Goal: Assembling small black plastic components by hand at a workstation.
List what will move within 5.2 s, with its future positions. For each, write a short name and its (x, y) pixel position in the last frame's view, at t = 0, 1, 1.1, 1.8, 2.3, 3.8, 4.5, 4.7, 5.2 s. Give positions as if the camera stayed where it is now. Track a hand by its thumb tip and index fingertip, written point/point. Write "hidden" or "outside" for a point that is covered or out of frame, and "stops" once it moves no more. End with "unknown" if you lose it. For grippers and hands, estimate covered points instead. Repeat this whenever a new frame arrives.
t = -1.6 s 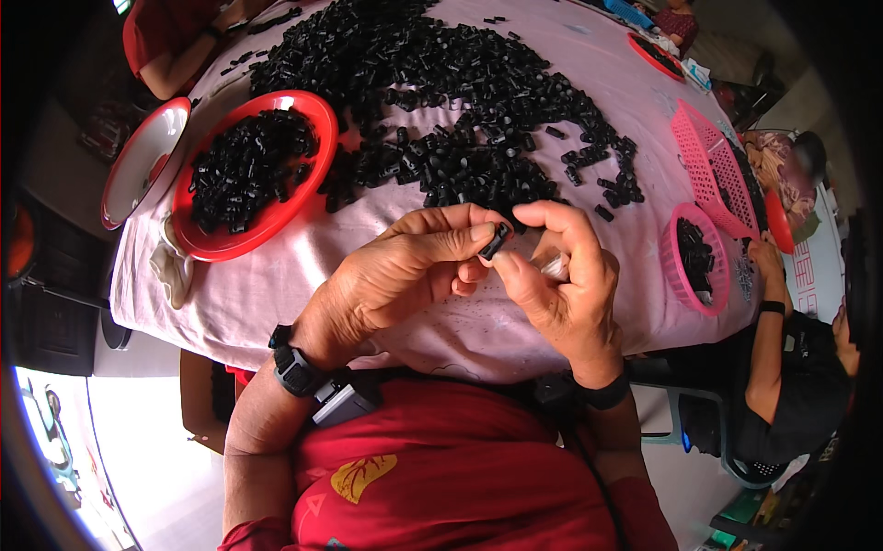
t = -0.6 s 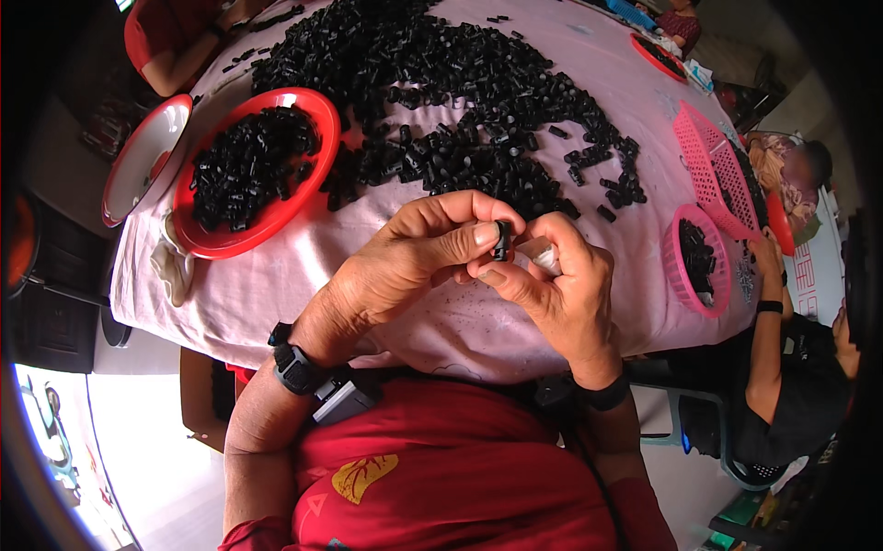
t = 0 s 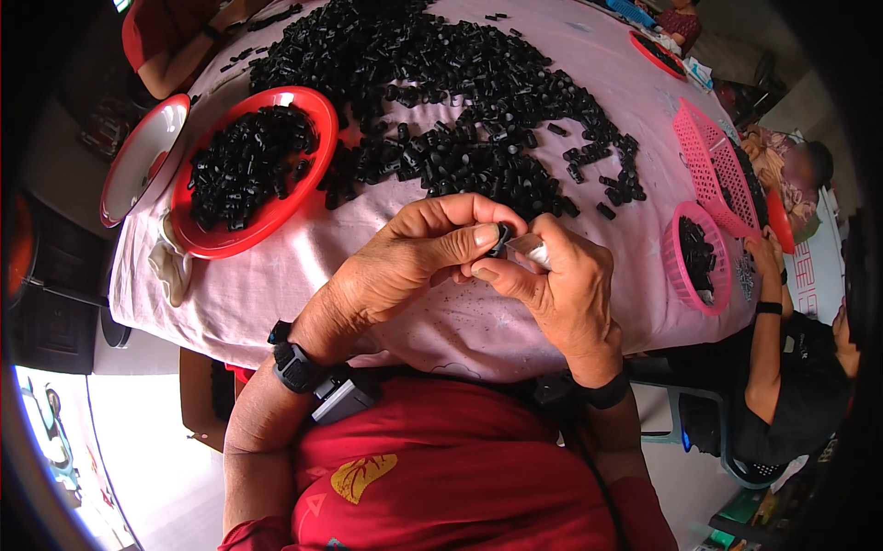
small blade with white wrapped handle: (534, 252) (526, 255) (524, 255) (530, 252) (554, 263) (555, 256) (551, 254) (546, 258) (533, 259)
small black plastic component: hidden hidden hidden hidden hidden hidden (460, 203) (480, 220) (496, 247)
left hand: (495, 229)/(518, 225) (492, 231)/(512, 233) (492, 232)/(511, 234) (490, 230)/(512, 233) (493, 233)/(515, 221) (239, 115)/(259, 109) (449, 217)/(451, 203) (468, 210)/(486, 213) (479, 236)/(496, 232)
right hand: (474, 270)/(530, 249) (474, 270)/(523, 254) (474, 268)/(521, 253) (478, 266)/(524, 251) (500, 252)/(519, 228) (512, 232)/(523, 251) (505, 235)/(519, 244) (500, 240)/(515, 241) (470, 281)/(519, 251)

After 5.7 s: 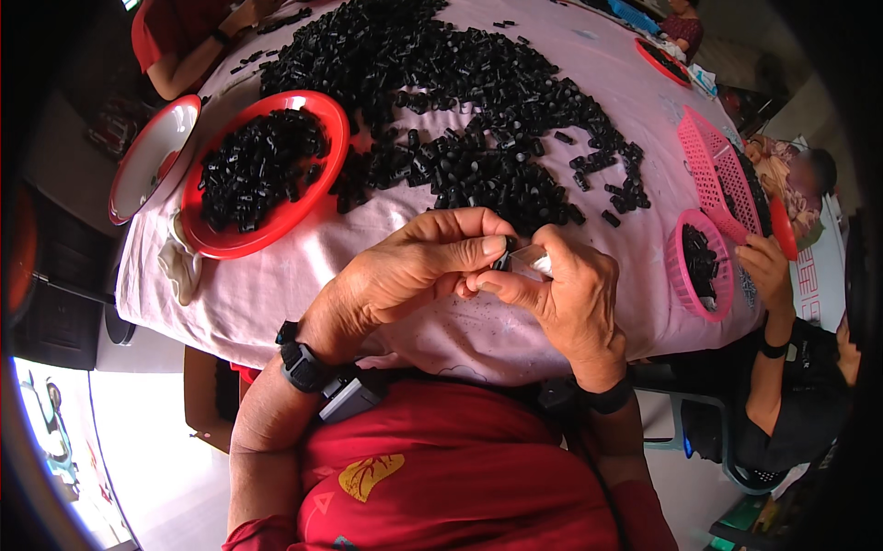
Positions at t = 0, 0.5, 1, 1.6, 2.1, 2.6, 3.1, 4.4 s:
small blade with white wrapped handle: (538, 262) (537, 262) (527, 268) (536, 264) (562, 266) (554, 270) (540, 259) (535, 260)
left hand: (492, 243)/(509, 242) (499, 242)/(513, 242) (499, 239)/(511, 238) (496, 235)/(509, 238) (485, 220)/(508, 220) (491, 226)/(513, 226) (499, 238)/(520, 241) (502, 237)/(522, 237)
right hand: (474, 289)/(539, 265) (478, 282)/(537, 265) (476, 284)/(528, 267) (477, 280)/(533, 263) (514, 254)/(523, 228) (493, 271)/(529, 258) (478, 281)/(534, 259) (480, 279)/(532, 260)

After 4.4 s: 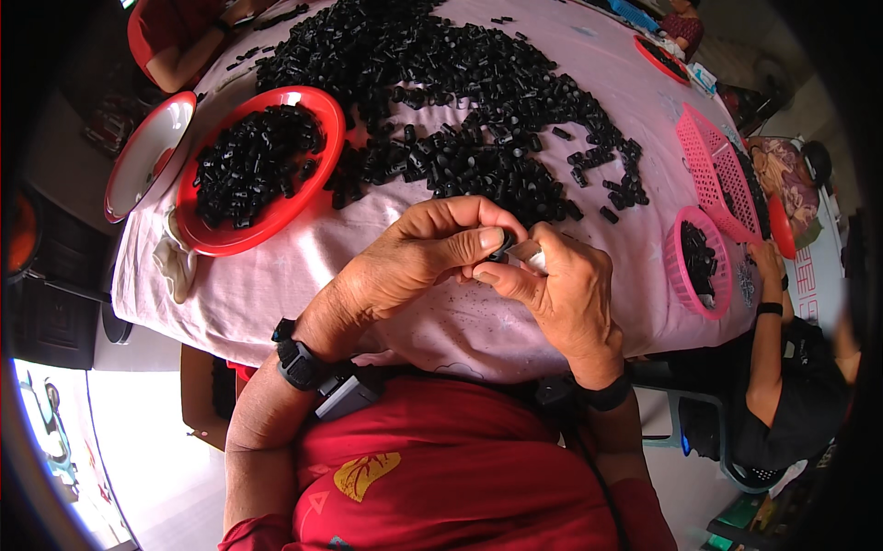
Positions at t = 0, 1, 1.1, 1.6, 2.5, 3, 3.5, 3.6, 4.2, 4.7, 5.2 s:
small blade with white wrapped handle: (533, 256) (555, 266) (559, 264) (553, 269) (541, 255) (540, 256) (533, 257) (534, 258) (557, 267) (564, 268) (546, 261)
left hand: (498, 232)/(519, 232) (478, 209)/(503, 218) (481, 214)/(505, 218) (486, 233)/(505, 220) (492, 239)/(512, 224) (496, 240)/(518, 226) (495, 241)/(515, 229) (493, 242)/(514, 228) (489, 236)/(508, 223) (488, 221)/(505, 214) (492, 229)/(511, 229)
right hand: (476, 276)/(529, 256) (510, 248)/(524, 222) (517, 246)/(526, 212) (504, 260)/(514, 205) (477, 274)/(530, 252) (476, 277)/(533, 257) (476, 278)/(527, 261) (476, 278)/(525, 260) (512, 254)/(522, 212) (509, 253)/(523, 229) (482, 272)/(530, 248)

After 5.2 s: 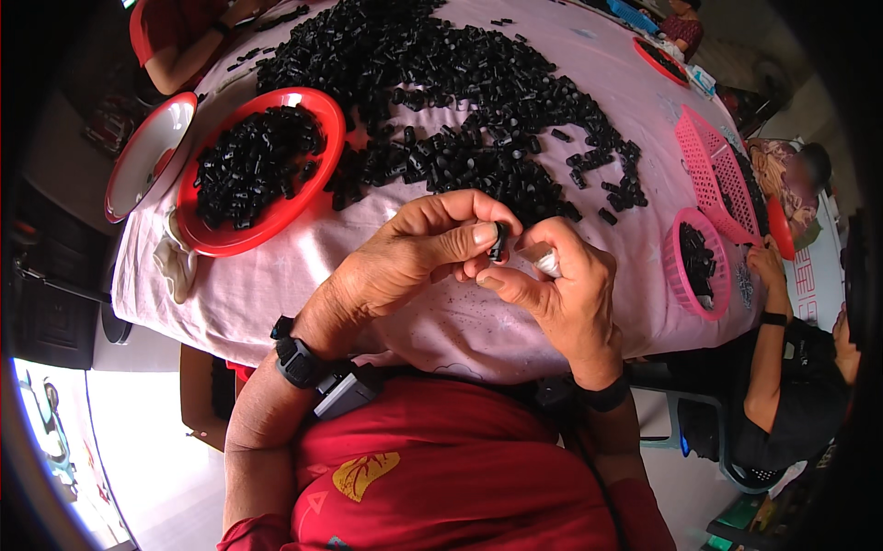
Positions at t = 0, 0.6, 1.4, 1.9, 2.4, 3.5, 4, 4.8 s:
small blade with white wrapped handle: (545, 262) (536, 258) (558, 273) (561, 273) (572, 273) (581, 270) (584, 263) (583, 253)
small black plastic component: (498, 241) (502, 244) (497, 250) (508, 250) (508, 251) (514, 251) (510, 252) hidden
left hand: (492, 230)/(511, 231) (495, 237)/(514, 235) (487, 234)/(508, 235) (488, 253)/(508, 241) (485, 251)/(513, 230) (495, 250)/(513, 231) (490, 247)/(510, 231) (393, 163)/(405, 155)
right hand: (482, 273)/(530, 250) (477, 276)/(529, 259) (511, 265)/(511, 232) (514, 260)/(514, 235) (518, 257)/(523, 227) (521, 252)/(525, 226) (538, 235)/(530, 225) (541, 226)/(532, 225)

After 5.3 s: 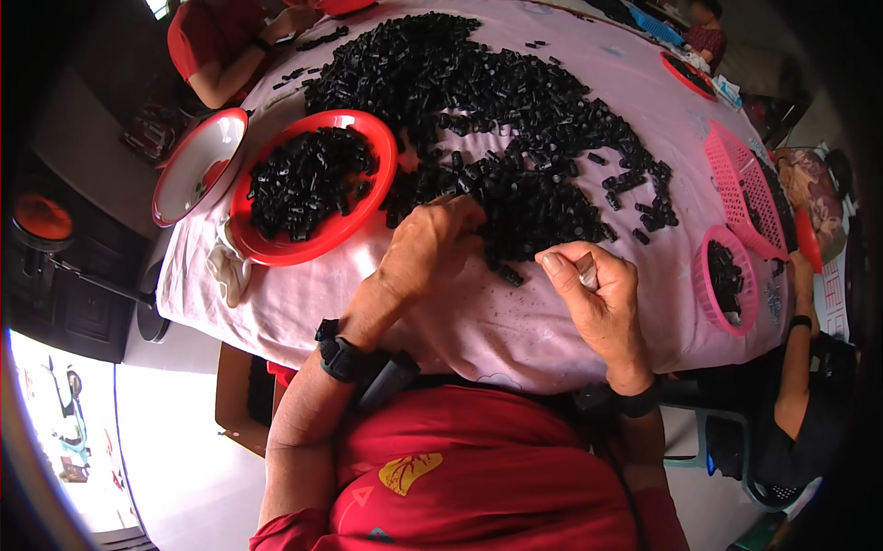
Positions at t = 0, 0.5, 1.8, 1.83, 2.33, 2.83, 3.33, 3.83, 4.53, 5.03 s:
small black plastic component: hidden (532, 243) (540, 266) (541, 266) (541, 264) (543, 265) (544, 266) (544, 264) (542, 263) (549, 244)
left hand: (472, 239)/(477, 214) (520, 239)/(538, 231) (535, 253)/(554, 248) (535, 254)/(554, 248) (536, 255)/(553, 249) (536, 259)/(551, 253) (535, 259)/(552, 252) (537, 256)/(554, 250) (532, 253)/(550, 250) (524, 231)/(543, 233)
right hand: (550, 259)/(548, 262) (546, 272)/(561, 243) (520, 294)/(563, 270) (520, 294)/(564, 270) (518, 293)/(574, 274) (517, 294)/(574, 277) (521, 296)/(578, 278) (517, 294)/(574, 277) (520, 294)/(570, 275) (559, 264)/(570, 245)

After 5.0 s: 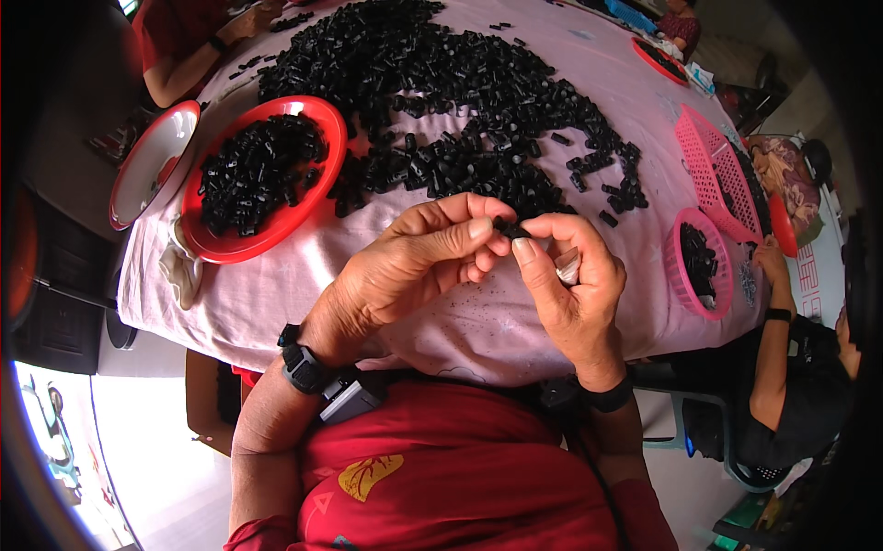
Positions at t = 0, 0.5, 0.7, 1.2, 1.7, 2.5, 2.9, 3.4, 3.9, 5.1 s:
small blade with white wrapped handle: (567, 267) (550, 264) (539, 258) (536, 259) (537, 260) (534, 261) (534, 262) (558, 274) (565, 268) (539, 262)
small black plastic component: (508, 229) (501, 242) (502, 249) (502, 250) (503, 249) (503, 253) (504, 252) (494, 250) (507, 232) (503, 249)
left hand: (479, 215)/(502, 217) (487, 231)/(506, 230) (492, 239)/(509, 235) (497, 242)/(514, 241) (499, 243)/(515, 243) (499, 246)/(516, 245) (498, 246)/(515, 246) (489, 237)/(514, 226) (493, 229)/(514, 220) (496, 237)/(524, 236)
right hand: (520, 250)/(531, 229) (492, 272)/(535, 251) (478, 281)/(531, 255) (476, 285)/(536, 261) (475, 283)/(540, 262) (478, 283)/(538, 264) (478, 282)/(533, 264) (506, 267)/(521, 224) (520, 249)/(533, 230) (480, 280)/(536, 254)

